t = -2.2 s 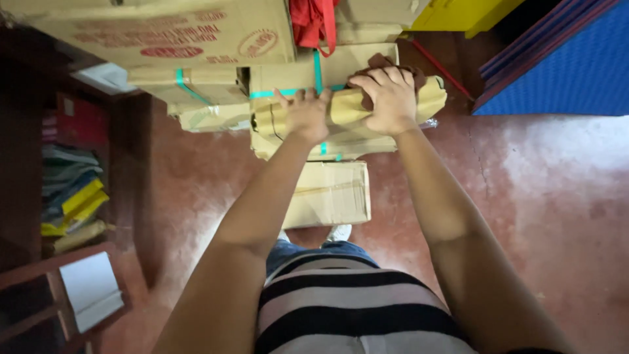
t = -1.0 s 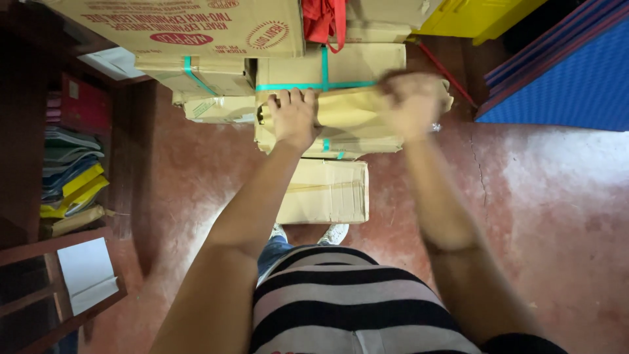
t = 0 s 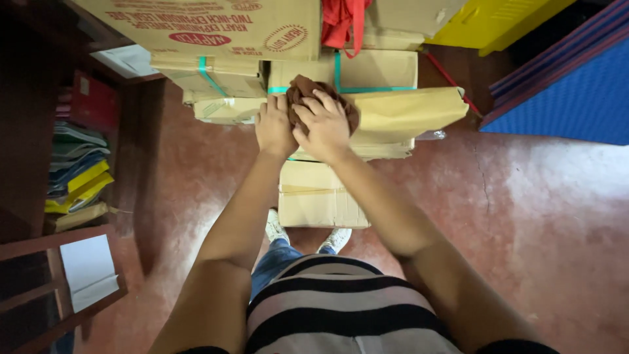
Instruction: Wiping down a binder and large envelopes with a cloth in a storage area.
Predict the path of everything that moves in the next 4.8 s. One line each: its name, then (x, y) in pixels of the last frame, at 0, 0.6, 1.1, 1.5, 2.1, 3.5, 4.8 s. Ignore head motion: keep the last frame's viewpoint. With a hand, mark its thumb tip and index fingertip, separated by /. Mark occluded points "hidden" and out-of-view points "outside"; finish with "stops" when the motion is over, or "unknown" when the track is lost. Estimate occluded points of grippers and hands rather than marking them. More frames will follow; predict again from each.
thick tan envelope: (371, 115) (371, 115) (357, 111) (370, 115) (359, 114) (330, 105) (329, 107)
brown cloth: (320, 102) (324, 103) (441, 90) (321, 102) (454, 103) (315, 104) (355, 84)
left hand: (296, 132)/(284, 101) (300, 132)/(288, 99) (301, 130)/(284, 97) (296, 130)/(282, 100) (299, 134)/(265, 84) (284, 111)/(267, 100) (282, 110)/(276, 94)
right hand: (298, 128)/(296, 109) (303, 125)/(305, 110) (417, 94)/(424, 86) (298, 128)/(296, 107) (431, 118)/(484, 99) (307, 140)/(303, 112) (327, 89)/(343, 79)

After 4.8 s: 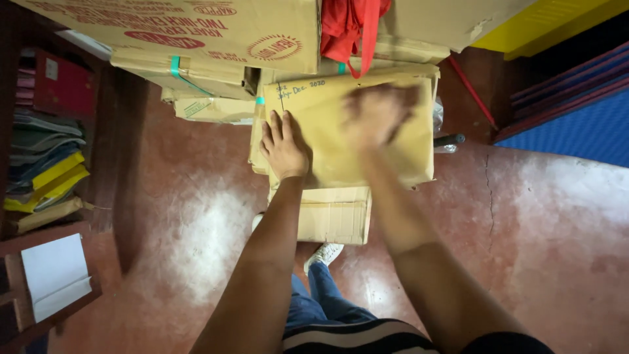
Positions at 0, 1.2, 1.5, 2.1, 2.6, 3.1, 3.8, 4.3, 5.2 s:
thick tan envelope: (350, 132) (340, 126) (341, 128) (349, 121) (351, 124) (360, 124) (363, 133) (371, 134) (362, 128)
brown cloth: (383, 106) (366, 137) (384, 116) (277, 74) (348, 147) (318, 150) (308, 185) (322, 172) (367, 159)
left hand: (294, 133)/(287, 113) (288, 124)/(278, 107) (288, 128)/(273, 112) (251, 136)/(256, 132) (268, 130)/(266, 121) (292, 145)/(304, 134) (309, 131)/(295, 134) (315, 137)/(303, 139) (325, 158)/(303, 137)
right hand: (349, 108)/(369, 98) (349, 157)/(344, 138) (363, 123)/(379, 101) (262, 103)/(259, 81) (330, 162)/(330, 149) (305, 167)/(305, 150) (296, 201)/(292, 193) (310, 189)/(309, 174) (345, 178)/(347, 159)

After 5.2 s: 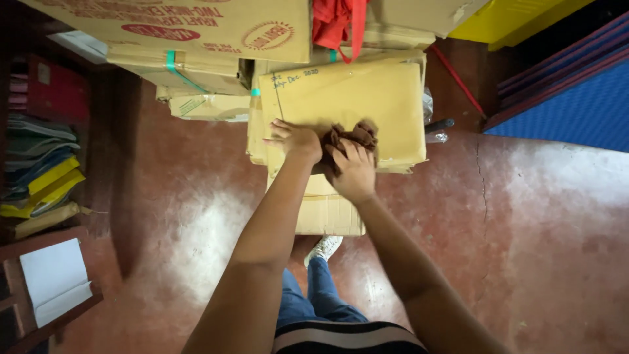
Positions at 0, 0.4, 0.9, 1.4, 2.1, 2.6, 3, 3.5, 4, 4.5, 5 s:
thick tan envelope: (344, 115) (338, 115) (332, 117) (333, 119) (336, 116) (331, 116) (329, 119) (333, 121) (331, 117) (343, 114) (367, 116)
brown cloth: (350, 145) (400, 108) (406, 104) (412, 143) (379, 125) (368, 83) (397, 127) (377, 134) (364, 140) (349, 144) (375, 137)
left hand: (309, 145)/(288, 126) (359, 139)/(338, 113) (357, 132)/(354, 103) (357, 132)/(353, 103) (352, 133)/(347, 109) (346, 131)/(340, 115) (344, 138)/(337, 125) (345, 141)/(340, 126) (286, 155)/(254, 153) (281, 143)/(264, 142) (298, 143)/(288, 148)
right hand: (330, 164)/(331, 145) (386, 118)/(404, 97) (397, 98)/(414, 89) (401, 137)/(421, 123) (356, 139)/(361, 126) (343, 95)/(351, 78) (382, 136)/(389, 117) (353, 161)/(356, 132) (345, 168)/(344, 135) (332, 157)/(322, 145) (359, 153)/(346, 137)

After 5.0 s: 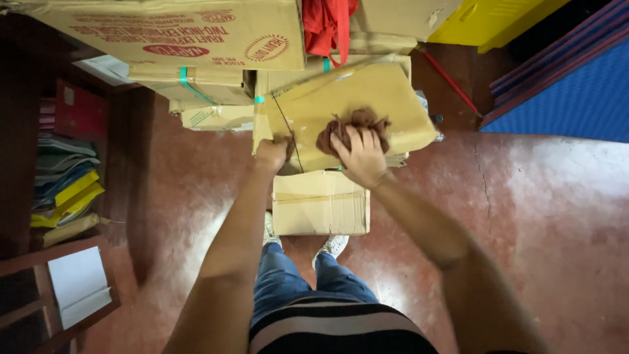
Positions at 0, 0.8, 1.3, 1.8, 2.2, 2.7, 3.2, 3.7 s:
thick tan envelope: (349, 115) (349, 89) (345, 90) (338, 89) (344, 86) (337, 89) (343, 108) (345, 110)
brown cloth: (354, 132) (321, 91) (415, 71) (399, 65) (315, 88) (434, 85) (437, 108) (450, 105)
left hand: (290, 142)/(282, 148) (302, 118)/(278, 81) (296, 117)/(279, 75) (297, 114)/(275, 71) (283, 101)/(276, 72) (294, 116)/(237, 85) (285, 151)/(267, 124) (286, 154)/(268, 130)
right hand: (342, 147)/(328, 132) (312, 126)/(296, 96) (388, 95)/(390, 69) (376, 92)/(377, 64) (304, 119)/(296, 94) (415, 102)/(447, 67) (430, 125)/(437, 86) (434, 118)/(450, 78)

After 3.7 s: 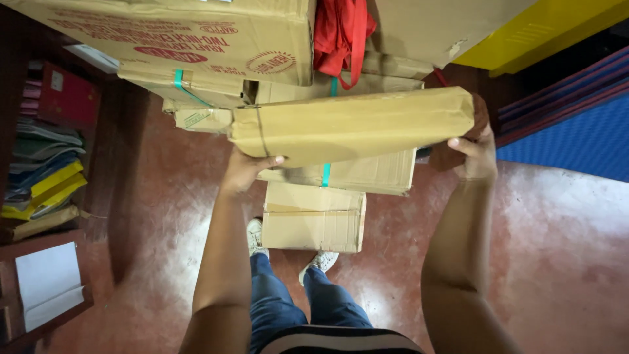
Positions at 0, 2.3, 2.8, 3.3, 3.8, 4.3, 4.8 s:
thick tan envelope: (352, 126) (352, 143) stops
brown cloth: (462, 133) (294, 147) (301, 148) (405, 145) (403, 130) (348, 123) (417, 120)
left hand: (286, 165)/(269, 138) (248, 140)/(255, 140) (261, 145)/(260, 145) (322, 157)/(324, 137) (317, 154)/(319, 134) stops
right hand: (445, 144)/(465, 104) (275, 171)/(272, 157) (280, 171)/(278, 154) (380, 147)/(386, 135) (375, 144)/(380, 127) (324, 139)/(327, 120) (411, 119)/(435, 97)

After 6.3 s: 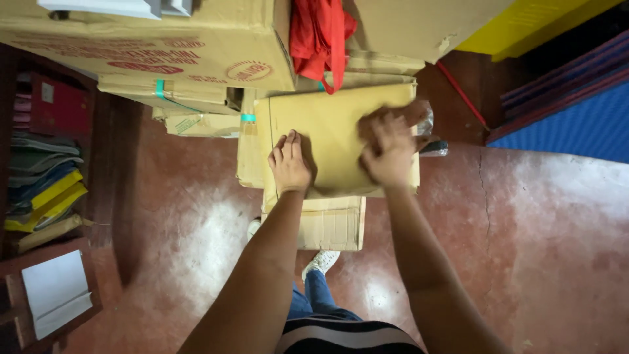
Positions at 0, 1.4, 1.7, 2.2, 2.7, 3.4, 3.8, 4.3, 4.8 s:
thick tan envelope: (336, 143) (335, 138) (333, 140) (332, 141) (338, 144) (344, 137) (352, 140) (363, 153) (371, 129)
brown cloth: (391, 126) (354, 149) (396, 122) (320, 120) (394, 164) (377, 168) (369, 187) (376, 186) (365, 135)
left hand: (301, 154)/(299, 134) (307, 149)/(296, 129) (299, 150)/(294, 129) (299, 149)/(292, 137) (291, 176)/(281, 156) (290, 176)/(276, 183) (302, 179)/(285, 182) (313, 186)/(309, 188) (259, 140)/(290, 161)
right hand: (364, 148)/(369, 123) (334, 172)/(333, 151) (380, 124)/(391, 110) (299, 144)/(298, 125) (368, 173)/(377, 157) (348, 185)/(354, 166) (349, 197)/(360, 180) (349, 206)/(355, 183) (339, 162)/(334, 126)

